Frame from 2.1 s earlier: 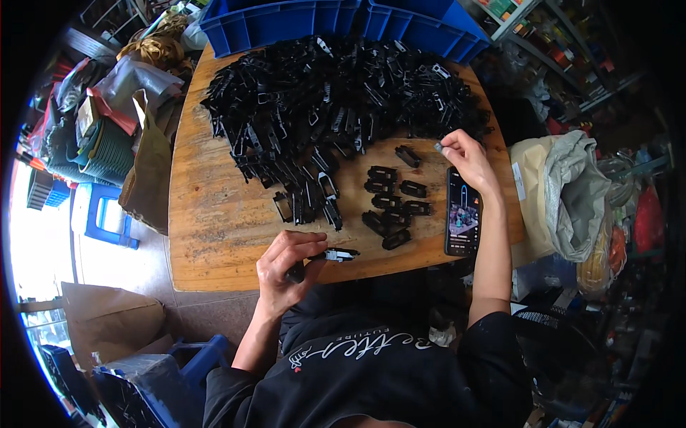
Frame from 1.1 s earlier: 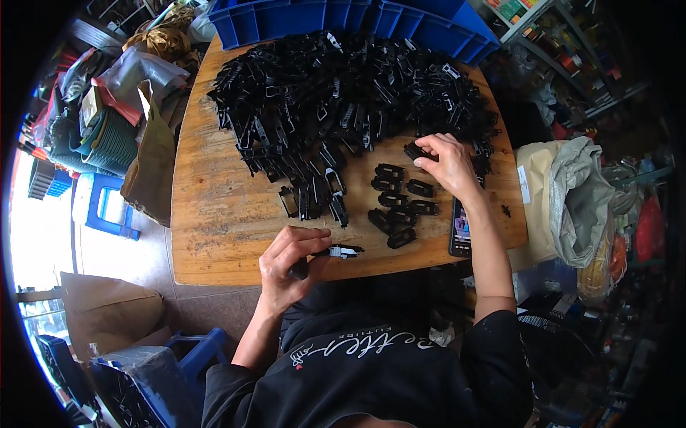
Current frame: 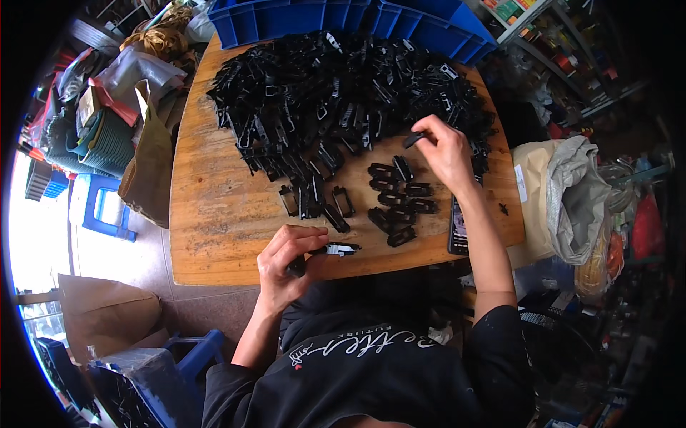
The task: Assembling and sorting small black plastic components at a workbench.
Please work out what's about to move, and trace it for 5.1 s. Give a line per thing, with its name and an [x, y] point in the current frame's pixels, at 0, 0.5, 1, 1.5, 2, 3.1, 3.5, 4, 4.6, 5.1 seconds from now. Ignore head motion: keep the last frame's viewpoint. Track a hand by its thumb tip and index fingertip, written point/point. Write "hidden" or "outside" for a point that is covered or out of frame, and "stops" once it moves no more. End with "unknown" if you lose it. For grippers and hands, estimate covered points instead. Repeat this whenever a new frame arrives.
black plastic clip body: [336, 249] [337, 249] [339, 248] [338, 249] [336, 248] [337, 246] [338, 247] [340, 245] [323, 214] [328, 211]
black rectangular plastic frame: [415, 138] [415, 169] stops
black rectangular plastic frame: [342, 201] [342, 201] [342, 201] [342, 201] [345, 201] [430, 159] [430, 159] [433, 156] [427, 152] [352, 212]
right hand: [415, 139]/[416, 131] [470, 157]/[468, 150] [431, 158]/[437, 156] [416, 166]/[426, 154] [356, 194]/[359, 183] [466, 159]/[469, 154] [445, 155]/[450, 154] [434, 161]/[434, 143] [433, 165]/[431, 155] [365, 215]/[362, 205]

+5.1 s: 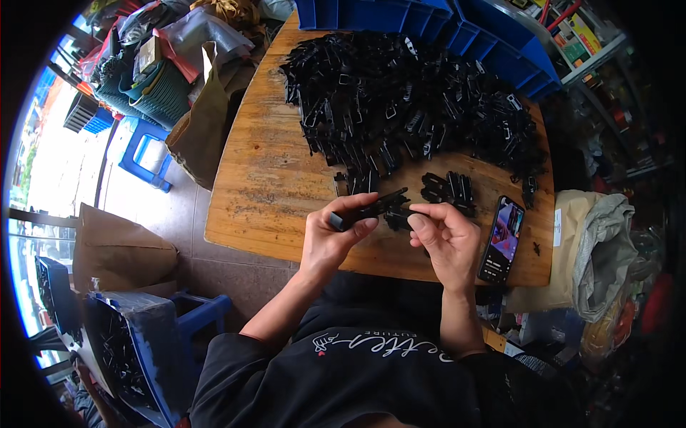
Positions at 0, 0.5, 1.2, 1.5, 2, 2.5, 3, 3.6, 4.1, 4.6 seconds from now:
black plastic clip body: [377, 207] [386, 212] [387, 209] [389, 211] [368, 239] [270, 215] [295, 137] [293, 148] [329, 197] [348, 203]
black plastic clip body: hidden hidden hidden hidden hidden hidden hidden [327, 146] [372, 191] [392, 196]
black rectangular plastic frame: [465, 188] [465, 188] [465, 188] [465, 188] [465, 188] [465, 188] [465, 188] [468, 187] [459, 190] [424, 212]
black rectangular plastic frame: [342, 186] [342, 186] [342, 186] [342, 186] [342, 186] [331, 186] [351, 229] [358, 230] stops
left hand: [374, 221]/[370, 196] [382, 230]/[382, 200] [382, 230]/[383, 194] [384, 227]/[381, 194] [358, 236]/[361, 216] [269, 207]/[273, 184] [311, 139]/[310, 126] [326, 160]/[327, 129] [362, 214]/[355, 185] [382, 218]/[378, 188]
right hand: [414, 219]/[412, 209] [405, 220]/[410, 207] [406, 220]/[412, 208] [400, 220]/[407, 205] [388, 242]/[387, 237] [341, 199]/[349, 196] [358, 243]/[363, 235] [466, 194]/[472, 192] [457, 199]/[459, 195] [438, 215]/[437, 209]

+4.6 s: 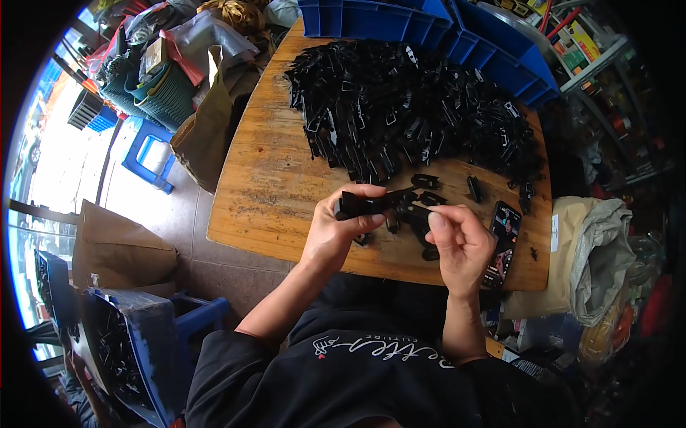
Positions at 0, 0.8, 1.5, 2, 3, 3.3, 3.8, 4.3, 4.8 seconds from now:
black plastic clip body: [347, 205] [348, 219] [433, 205] hidden hidden hidden hidden hidden hidden
black plastic clip body: [390, 199] [383, 231] [433, 182] hidden hidden hidden hidden hidden hidden
black plastic clip body: hidden hidden hidden hidden [392, 230] [398, 238] [399, 246] [381, 267] [331, 272]
black rectangular plastic frame: [474, 189] [474, 189] [474, 189] [474, 189] [415, 256] [434, 253] [414, 254] hidden hidden
left hand: [379, 220]/[376, 192] [381, 233]/[373, 207] [406, 192]/[390, 137] [304, 154]/[301, 153] [392, 243]/[395, 201] [397, 250]/[394, 229] [396, 261]/[396, 223] [381, 270]/[374, 242] [312, 266]/[327, 257]
right hand: [434, 217]/[433, 211] [403, 235]/[399, 225] [454, 176]/[428, 161] [531, 42]/[516, 38] [424, 263]/[412, 251] [447, 257]/[433, 246] [422, 257]/[420, 245] [402, 281]/[395, 258] [336, 302]/[345, 274]

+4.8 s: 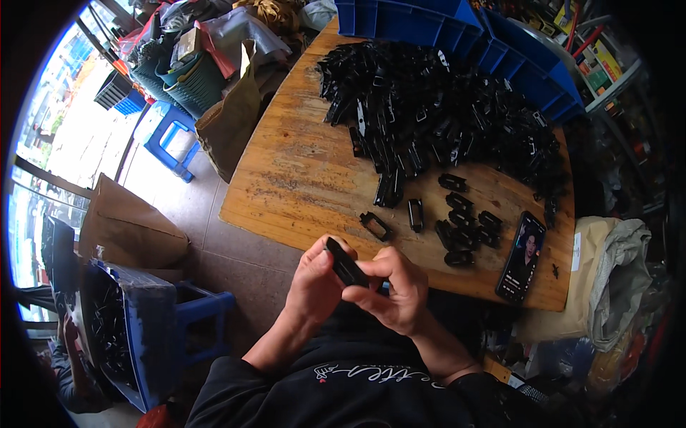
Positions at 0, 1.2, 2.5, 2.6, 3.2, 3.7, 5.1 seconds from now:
black plastic clip body: [345, 264] [352, 153] [339, 216] [341, 218] [353, 234] [320, 220] [319, 220]
black plastic clip body: hidden hidden [388, 204] [390, 205] [391, 233] [333, 205] hidden
left hand: [325, 255]/[342, 249] [357, 157]/[360, 141] [370, 221]/[372, 194] [371, 224]/[374, 195] [394, 240]/[379, 216] [297, 190]/[314, 190] [353, 226]/[354, 200]
right hand: [346, 297]/[360, 267] [378, 252]/[379, 239] [441, 226]/[433, 227] [438, 226]/[430, 227] [416, 241]/[430, 207] [367, 195]/[374, 183] [462, 223]/[470, 215]

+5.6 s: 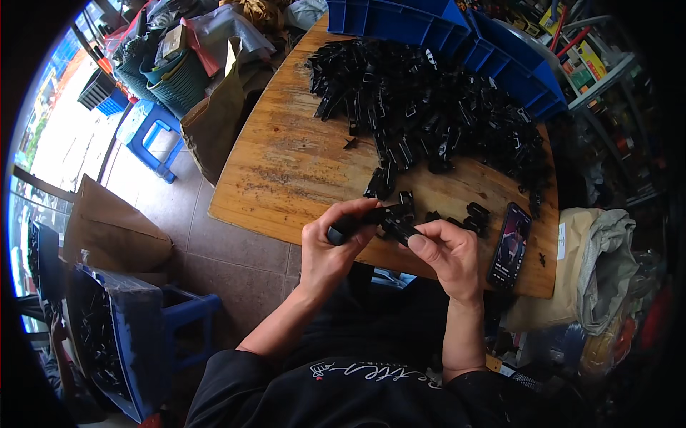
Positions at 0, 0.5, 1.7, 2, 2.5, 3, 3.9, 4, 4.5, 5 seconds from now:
black plastic clip body: [384, 214] [386, 217] [381, 217] [437, 193] hidden hidden hidden hidden hidden hidden
black plastic clip body: hidden hidden hidden hidden hidden [341, 96] [340, 98] [349, 93] [364, 181] [398, 220]
black rectangular plastic frame: hidden hidden hidden hidden [478, 212] [478, 212] [478, 212] [478, 212] [476, 195] [416, 234]
left hand: [370, 227]/[370, 202] [376, 229]/[373, 204] [394, 233]/[381, 188] [464, 217]/[424, 133] [334, 126]/[339, 104] [332, 106]/[333, 88] [328, 90]/[340, 85] [329, 87]/[342, 83] [346, 187]/[354, 160] [386, 237]/[389, 203]
right hand: [412, 239]/[410, 235] [419, 236]/[411, 234] [374, 262]/[399, 203] [466, 198]/[435, 175] [562, 18]/[555, 35] [463, 71]/[453, 58] [497, 193]/[495, 175] [503, 219]/[501, 207] [484, 214]/[483, 205] [431, 245]/[430, 244]

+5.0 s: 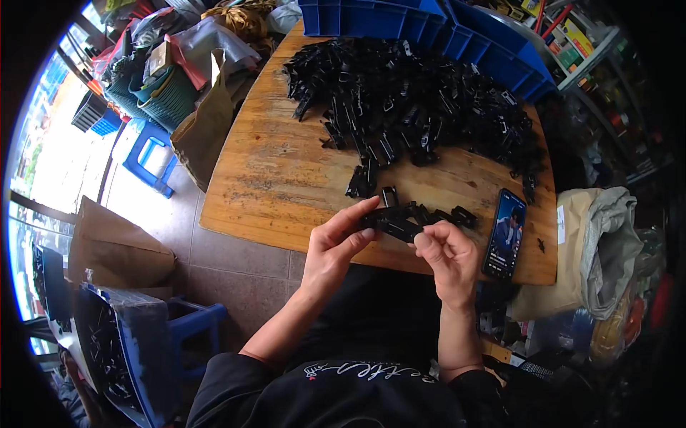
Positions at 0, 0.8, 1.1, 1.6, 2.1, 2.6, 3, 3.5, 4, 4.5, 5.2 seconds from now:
black plastic clip body: [384, 216] [376, 242] [329, 215] [296, 174] [267, 138] [284, 198] [298, 213] [330, 221] [355, 242] [353, 242] [275, 222]
black plastic clip body: hidden hidden hidden hidden [294, 150] [323, 202] [343, 209] [375, 214] [390, 223] [388, 223] [289, 207]
black rectangular plastic frame: [403, 229] [392, 249] hidden hidden hidden hidden hidden hidden hidden hidden hidden
black rectangular plastic frame: hidden [424, 219] [424, 219] [424, 219] [424, 219] [424, 219] [426, 222] [392, 242] [395, 235] [392, 233] hidden
left hand: [373, 234]/[374, 200] [371, 243]/[370, 219] [306, 189]/[329, 192] [317, 100]/[309, 84] [282, 142]/[291, 119] [301, 207]/[308, 188] [320, 224]/[322, 200] [357, 235]/[355, 207] [372, 245]/[372, 217] [377, 242]/[369, 216] [267, 191]/[280, 187]
right hand: [418, 239]/[419, 239] [393, 254]/[389, 232] [356, 252]/[366, 218] [413, 247]/[416, 238] [390, 222]/[394, 211] [461, 188]/[464, 181] [430, 236]/[438, 227] [410, 247]/[404, 241] [411, 237]/[411, 232] [402, 237]/[408, 229] [344, 144]/[353, 134]

